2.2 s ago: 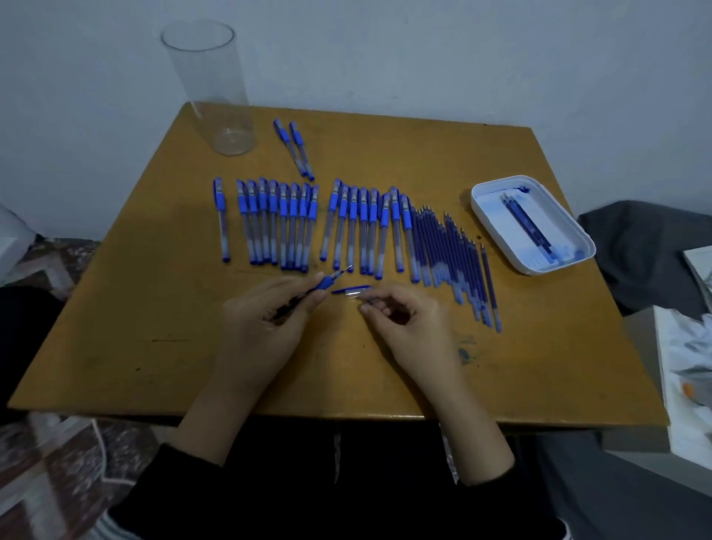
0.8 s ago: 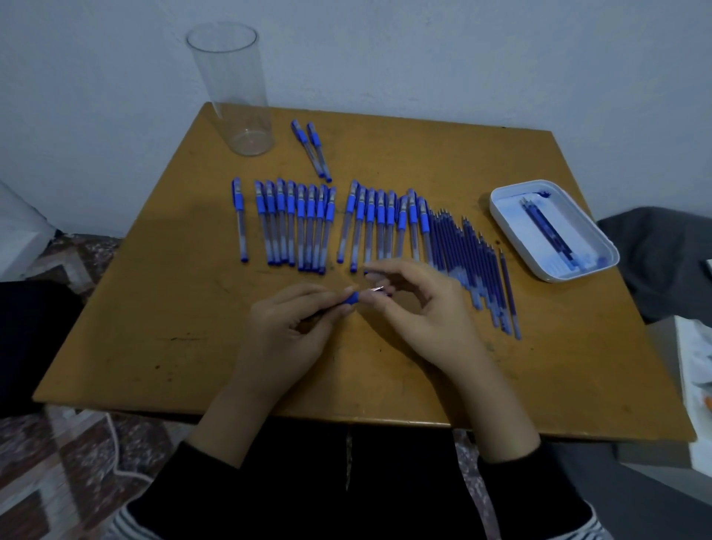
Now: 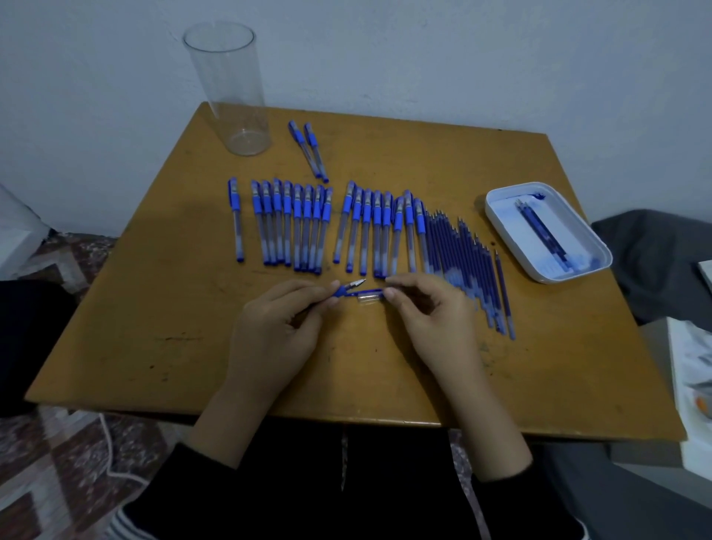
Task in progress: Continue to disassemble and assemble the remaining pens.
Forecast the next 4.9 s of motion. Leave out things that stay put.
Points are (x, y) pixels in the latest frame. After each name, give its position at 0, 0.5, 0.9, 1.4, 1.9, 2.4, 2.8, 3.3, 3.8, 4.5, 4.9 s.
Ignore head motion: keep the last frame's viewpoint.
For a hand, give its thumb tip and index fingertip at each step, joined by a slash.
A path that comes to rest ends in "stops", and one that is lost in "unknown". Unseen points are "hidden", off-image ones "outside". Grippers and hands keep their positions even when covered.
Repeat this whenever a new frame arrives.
blue gel pen: (323, 298) (334, 305) (330, 301) (318, 296) (320, 297) (306, 281) (257, 211) (236, 205) (248, 216) stops
clear pen cap with blue clip: (370, 295) (369, 293) (369, 292) (368, 291) (356, 280) (338, 263) (281, 176) (236, 174) (243, 184) stops
left hand: (330, 299)/(331, 281) (337, 309)/(342, 292) (333, 304)/(336, 286) (325, 299)/(328, 281) (324, 297)/(326, 276) (312, 283)/(309, 263) (267, 224)/(263, 198) (229, 192)/(217, 175) (258, 193)/(245, 166) (270, 199)/(254, 171) (285, 161)/(275, 130)
right hand: (388, 290)/(385, 275) (365, 293)/(356, 288) (367, 300)/(367, 276) (388, 292)/(383, 280) (370, 283)/(366, 267) (348, 271)/(353, 252) (287, 176)/(290, 167) (230, 171)/(242, 176) (313, 139)/(316, 133) (323, 154)/(321, 148) (322, 171)/(319, 154)

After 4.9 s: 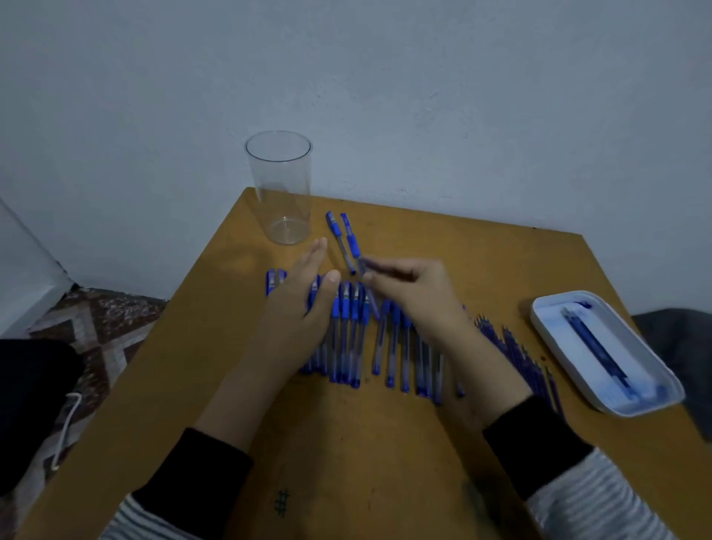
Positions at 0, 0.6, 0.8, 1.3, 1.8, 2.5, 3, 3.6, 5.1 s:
blue gel pen: (359, 263) (408, 358) (412, 399) (421, 412) (382, 410) (372, 412) (390, 438) (391, 437) (376, 417)
clear pen cap with blue clip: (346, 223) (429, 334) (440, 377) (452, 382) (442, 410) (414, 418) hidden hidden (414, 420)
metal pen tip cone: hidden hidden hidden hidden (420, 394) (405, 399) (421, 432) (422, 431) (429, 439)
left hand: (337, 273)/(326, 236) (415, 368)/(416, 332) (421, 405)/(426, 371) (425, 417)/(441, 373) (408, 415)/(403, 383) (387, 419)/(387, 395) (405, 444)/(406, 420) (405, 444)/(404, 416) (385, 425)/(386, 401)
right hand: (368, 277)/(365, 258) (450, 360)/(457, 322) (442, 388)/(447, 361) (463, 394)/(462, 385) (451, 412)/(455, 392) (429, 423)/(429, 406) (426, 434)/(417, 424) (425, 437)/(421, 429) (429, 448)/(429, 444)

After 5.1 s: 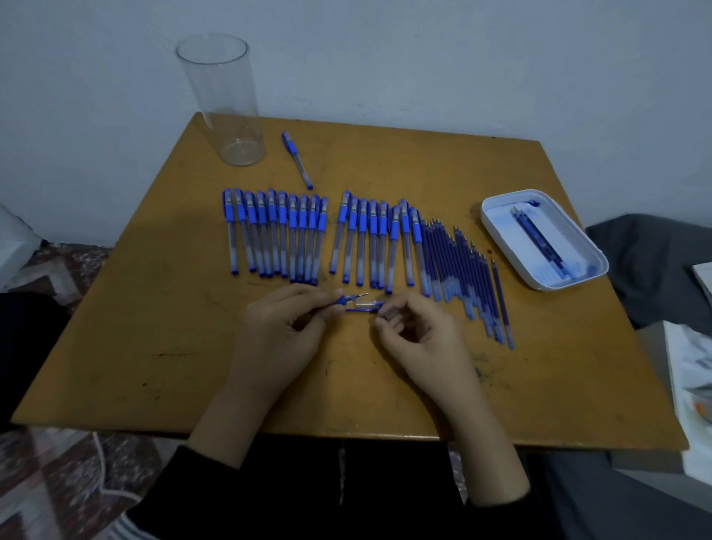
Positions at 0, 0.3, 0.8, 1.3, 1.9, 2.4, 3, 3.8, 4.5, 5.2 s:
blue gel pen: (329, 304) (331, 307) (337, 313) (329, 295) (370, 248) (369, 249) (376, 240) (482, 291) (482, 284) (472, 278)
blue ink refill: (360, 295) (362, 298) (374, 307) (405, 270) (475, 215) (446, 256) (442, 261) hidden hidden hidden
blue ink refill: hidden hidden hidden hidden hidden hidden hidden (523, 233) (544, 207) (535, 207)
left hand: (337, 309)/(336, 288) (338, 310)/(339, 290) (347, 316)/(348, 297) (344, 297)/(344, 275) (386, 250)/(386, 233) (384, 251)/(385, 232) (384, 240)/(386, 219) (498, 289)/(501, 257) (497, 284)/(498, 254) (489, 275)/(487, 244)
right hand: (378, 325)/(376, 320) (371, 330)/(366, 320) (371, 318)/(373, 294) (446, 261)/(458, 253) (510, 212)/(520, 197) (452, 222)/(444, 215) (448, 223)/(445, 220) (540, 252)/(533, 246) (541, 223)/(541, 203) (526, 217)/(531, 200)

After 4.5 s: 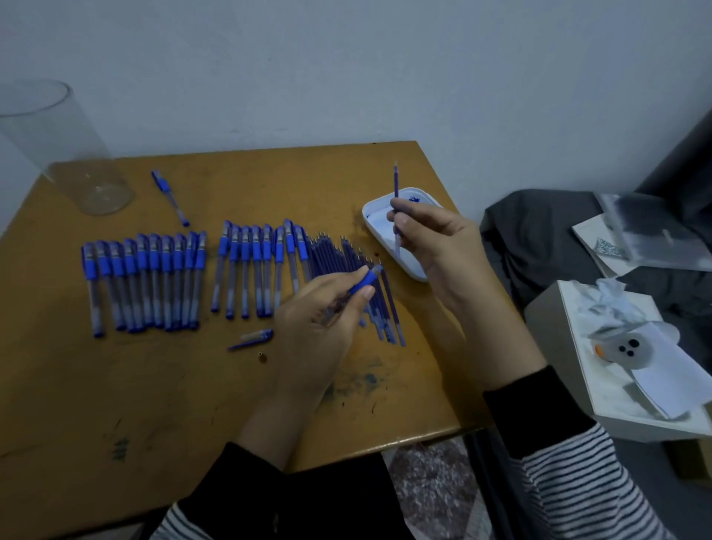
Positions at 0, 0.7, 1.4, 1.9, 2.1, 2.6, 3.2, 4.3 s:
blue gel pen: (352, 293) (339, 289) (308, 306) (276, 322) (274, 324) (254, 326) (201, 356) (208, 360)
metal pen tip cone: (263, 357) (263, 357) hidden hidden hidden hidden (261, 357) (239, 345)
blue ink refill: (396, 207) (384, 209) (360, 241) (310, 279) (308, 289) (288, 292) (240, 329) hidden
left hand: (366, 289)/(358, 261) (354, 283)/(345, 254) (319, 305)/(313, 281) (293, 318)/(287, 293) (291, 319)/(284, 295) (271, 319)/(266, 295) (214, 356)/(208, 327) (216, 362)/(211, 337)
right hand: (398, 222)/(392, 203) (379, 220)/(379, 203) (345, 274)/(350, 248) (313, 282)/(317, 245) (321, 281)/(317, 255) (318, 299)/(310, 271) (258, 359)/(250, 349) (228, 340)/(237, 346)

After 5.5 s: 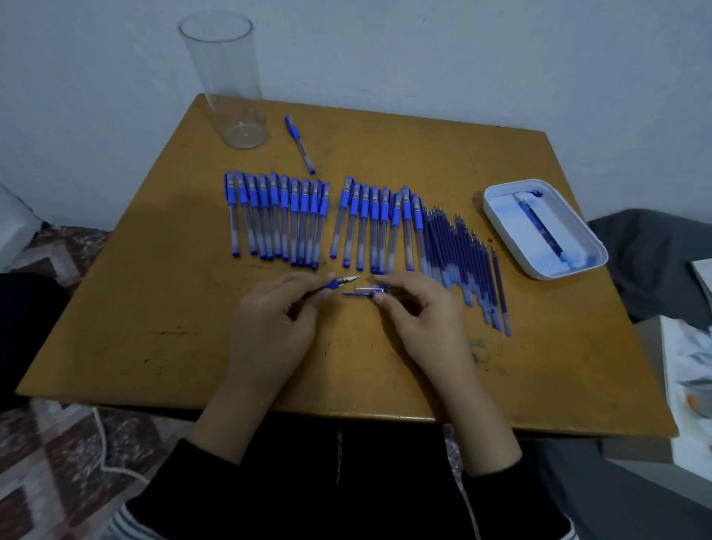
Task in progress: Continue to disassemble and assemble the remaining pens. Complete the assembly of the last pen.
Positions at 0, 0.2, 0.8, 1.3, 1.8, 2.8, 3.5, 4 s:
blue gel pen: (319, 291) (319, 291) (325, 296) (322, 291) (315, 269) (232, 210) (223, 204) (223, 204)
clear pen cap with blue clip: (367, 291) (363, 290) (355, 288) (352, 273) (340, 243) (219, 156) (220, 175) (220, 175)
left hand: (324, 292)/(328, 271) (325, 293)/(329, 273) (329, 296)/(334, 276) (321, 289)/(321, 265) (311, 266)/(309, 240) (204, 189)/(198, 174) (234, 196)/(222, 166) (252, 199)/(231, 167)
right hand: (376, 295)/(375, 273) (374, 291)/(370, 275) (375, 286)/(368, 269) (360, 286)/(364, 280) (343, 247)/(352, 249) (214, 152)/(218, 152) (287, 129)/(290, 126) (300, 151)/(305, 138)

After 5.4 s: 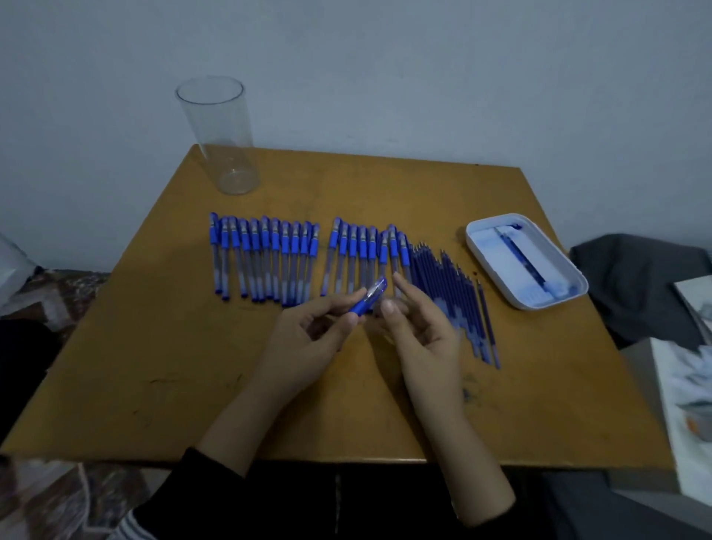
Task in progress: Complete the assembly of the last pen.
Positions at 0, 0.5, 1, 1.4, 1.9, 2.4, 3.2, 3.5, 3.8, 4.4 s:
blue gel pen: (356, 310) (360, 334) (360, 332) (335, 319) (315, 323) (315, 326) (328, 338) stops
clear pen cap with blue clip: (377, 289) (387, 314) (388, 310) (380, 323) (354, 331) (354, 330) (350, 329) (350, 329) (350, 329) hidden
metal pen tip cone: hidden hidden hidden (363, 301) (346, 312) (346, 316) (361, 333) stops
left hand: (354, 316)/(363, 290) (359, 331)/(377, 312) (362, 332)/(378, 301) (345, 320)/(353, 277) (323, 330)/(323, 314) (322, 334)/(321, 316) (330, 343)/(334, 326) stops
right hand: (387, 307)/(392, 277) (386, 318)/(392, 319) (397, 305)/(401, 302) (389, 320)/(393, 313) (363, 336)/(358, 323) (363, 333)/(364, 320) (357, 341)/(355, 325) (358, 341)/(357, 330) (356, 341)/(355, 327) (354, 343)/(351, 315)

